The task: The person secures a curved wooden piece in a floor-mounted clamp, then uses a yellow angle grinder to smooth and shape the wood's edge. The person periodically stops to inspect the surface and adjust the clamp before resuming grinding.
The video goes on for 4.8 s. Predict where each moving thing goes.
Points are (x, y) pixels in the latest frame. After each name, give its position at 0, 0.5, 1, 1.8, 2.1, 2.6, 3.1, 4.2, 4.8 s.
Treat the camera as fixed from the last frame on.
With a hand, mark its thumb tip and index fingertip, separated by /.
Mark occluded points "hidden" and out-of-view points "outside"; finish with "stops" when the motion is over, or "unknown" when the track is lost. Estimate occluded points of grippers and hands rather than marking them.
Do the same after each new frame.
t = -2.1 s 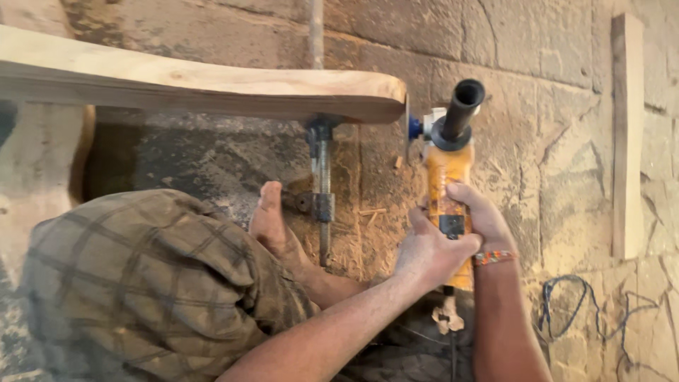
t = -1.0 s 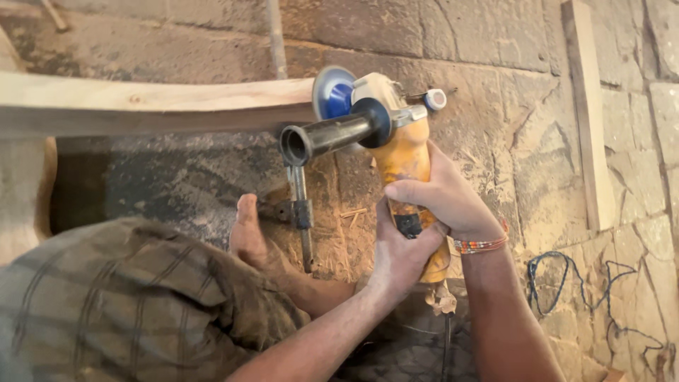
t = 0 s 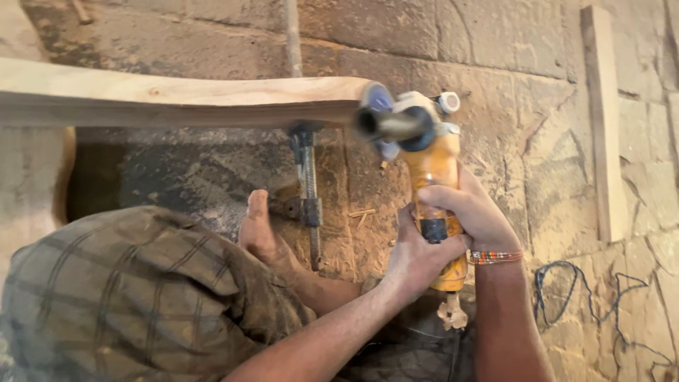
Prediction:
yellow angle grinder: (433, 172) (439, 172) (445, 176) (403, 169) (411, 167) (405, 165) (417, 163) (402, 163) (409, 155)
left hand: (465, 239)/(418, 204) (471, 237)/(436, 208) (471, 240)/(410, 211) (419, 229)/(385, 195) (428, 230)/(387, 193) (424, 232)/(385, 191) (441, 228)/(402, 182) (408, 234)/(381, 187) (414, 236)/(382, 181)
right hand: (426, 191)/(420, 161) (432, 187)/(429, 155) (460, 184)/(425, 180) (415, 175)/(384, 173) (425, 172)/(391, 167) (416, 170)/(385, 168) (430, 171)/(400, 158) (410, 167)/(380, 166) (422, 165)/(389, 156)

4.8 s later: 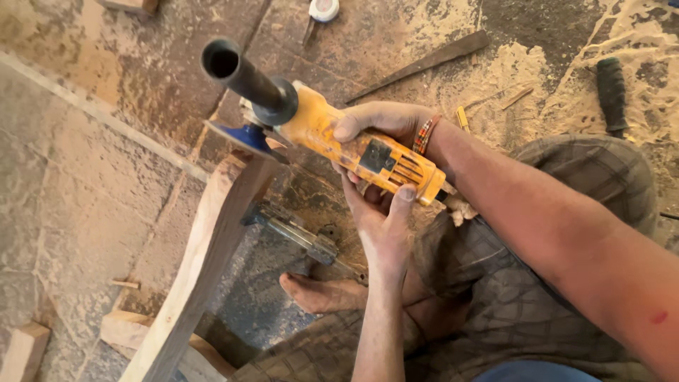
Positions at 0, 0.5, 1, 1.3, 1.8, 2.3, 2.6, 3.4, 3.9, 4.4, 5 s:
yellow angle grinder: (329, 133) (337, 132) (335, 128) (341, 127) (351, 124) (359, 116) (350, 119) (347, 133) (367, 116) (341, 144) (384, 115)
left hand: (405, 188)/(344, 164) (331, 257)/(312, 259) (332, 254)/(314, 260) (348, 242)/(325, 253) (358, 227)/(330, 247) (322, 253)/(295, 277) (363, 210)/(335, 233) (363, 207)/(339, 229) (364, 196)/(340, 222) (359, 213)/(336, 233) (364, 199)/(337, 225)
right hand: (340, 134)/(323, 146) (343, 130)/(334, 149) (343, 130)/(337, 147) (346, 130)/(339, 142) (355, 122)/(347, 133) (365, 118)/(359, 130) (361, 136)/(343, 118) (359, 157)/(339, 131) (372, 125)/(359, 123) (350, 175)/(327, 141) (392, 129)/(385, 125)

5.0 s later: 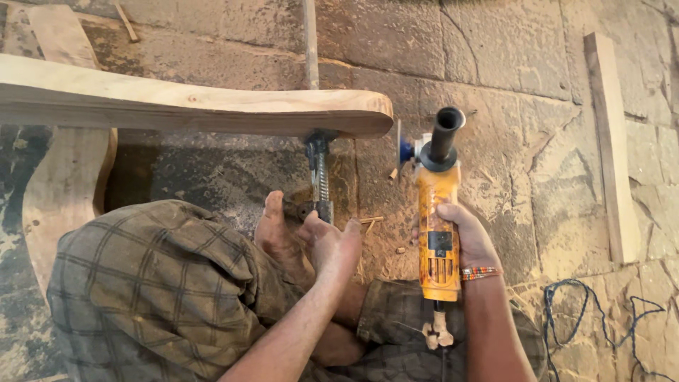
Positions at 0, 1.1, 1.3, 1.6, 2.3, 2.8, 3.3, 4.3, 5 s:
yellow angle grinder: (438, 196) (443, 182) (443, 186) (428, 180) (415, 186) (413, 176) (419, 176) (423, 172) (428, 183)
left hand: (356, 221)/(309, 214) (350, 231)/(299, 221) (341, 236)/(294, 225) (330, 237)/(285, 224) (317, 234)/(274, 221) (301, 231)/(262, 218) (311, 232)/(269, 218) (322, 233)/(279, 220) (346, 230)/(299, 217)
right hand: (441, 207)/(423, 202) (435, 194)/(431, 169) (434, 198)/(429, 169) (412, 198)/(423, 161) (425, 191)/(399, 188) (424, 182)/(394, 179) (429, 182)/(397, 177) (435, 175)/(406, 164) (441, 183)/(412, 181)

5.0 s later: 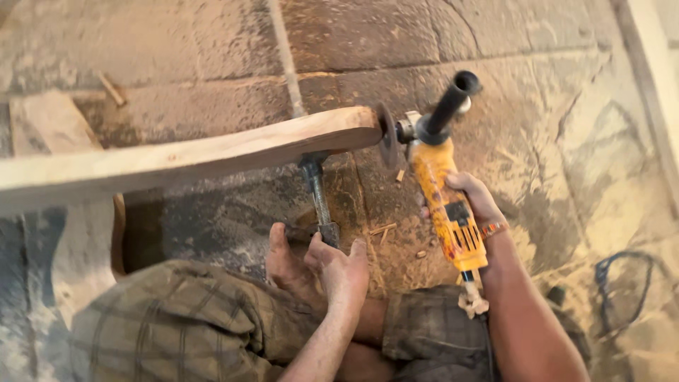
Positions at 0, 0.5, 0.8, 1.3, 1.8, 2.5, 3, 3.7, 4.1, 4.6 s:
yellow angle grinder: (438, 178) (441, 166) (421, 176) (439, 182) (436, 173) (451, 171) (460, 176) (434, 167) (444, 178) (426, 184)
left hand: (361, 242)/(312, 236) (369, 237)/(318, 233) (370, 236)/(322, 230) (370, 236)/(319, 231) (369, 234)/(319, 231) (369, 238)/(317, 235) (351, 242)/(310, 244) (343, 272)/(319, 275) (340, 279)/(316, 281) (335, 282)/(317, 283)
right hand: (451, 177)/(422, 178) (441, 182)/(423, 161) (412, 198)/(402, 158) (451, 183)/(424, 185) (432, 190)/(420, 170) (440, 192)/(434, 158) (452, 197)/(445, 164) (418, 198)/(430, 143) (425, 202)/(438, 167) (413, 211)/(417, 163)

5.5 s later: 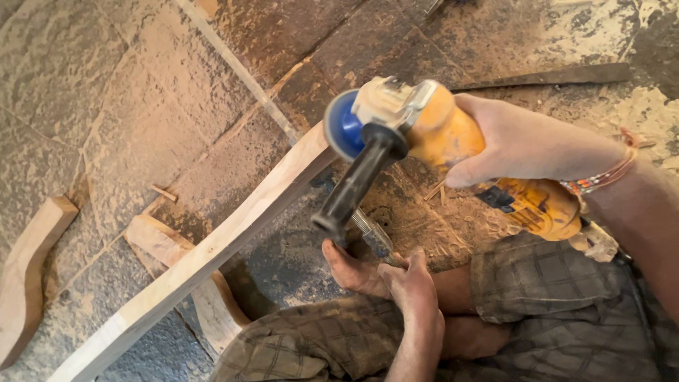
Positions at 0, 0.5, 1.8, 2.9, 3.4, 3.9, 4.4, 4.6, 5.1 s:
yellow angle grinder: (456, 143) (478, 133) (488, 126) (482, 127) (465, 131) (440, 131) (444, 144) (449, 144) (468, 128)
left hand: (417, 252)/(402, 261) (419, 242)/(402, 252) (435, 224)/(417, 241) (434, 221)/(416, 240) (415, 241)/(400, 248) (390, 261)/(376, 264) (376, 253)/(344, 246) (389, 249)/(339, 248) (396, 236)/(334, 246)
right hand: (445, 185)/(434, 128) (472, 157)/(453, 133) (500, 126)/(466, 135) (494, 121)/(464, 138) (477, 130)/(451, 143) (446, 131)/(426, 148) (451, 148)/(436, 163) (455, 144)/(438, 159) (478, 129)/(453, 142)

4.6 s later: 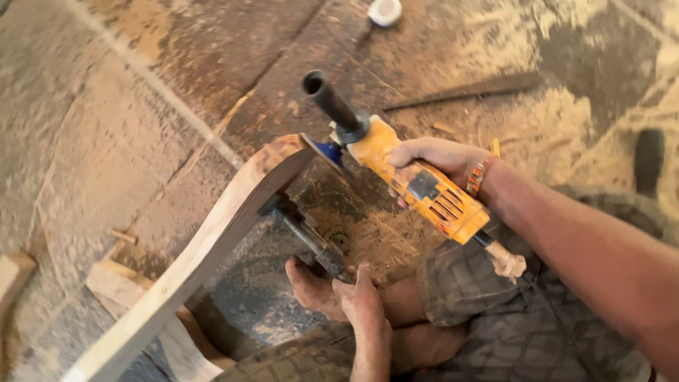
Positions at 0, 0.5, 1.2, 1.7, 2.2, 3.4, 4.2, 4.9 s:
yellow angle grinder: (389, 159) (404, 143) (406, 124) (406, 126) (405, 127) (412, 126) stops
left hand: (355, 263)/(305, 269) (353, 252)/(295, 269) (386, 234)/(370, 248) (332, 260)/(293, 271) (321, 266)/(282, 281) (386, 227)/(372, 243) stops
right hand: (393, 160)/(383, 174) (411, 144)/(396, 156) (414, 125)/(395, 135) (415, 131)/(399, 140) (413, 135)/(400, 141) (419, 125)/(401, 135) (414, 127)/(395, 137) (417, 131)/(397, 136)

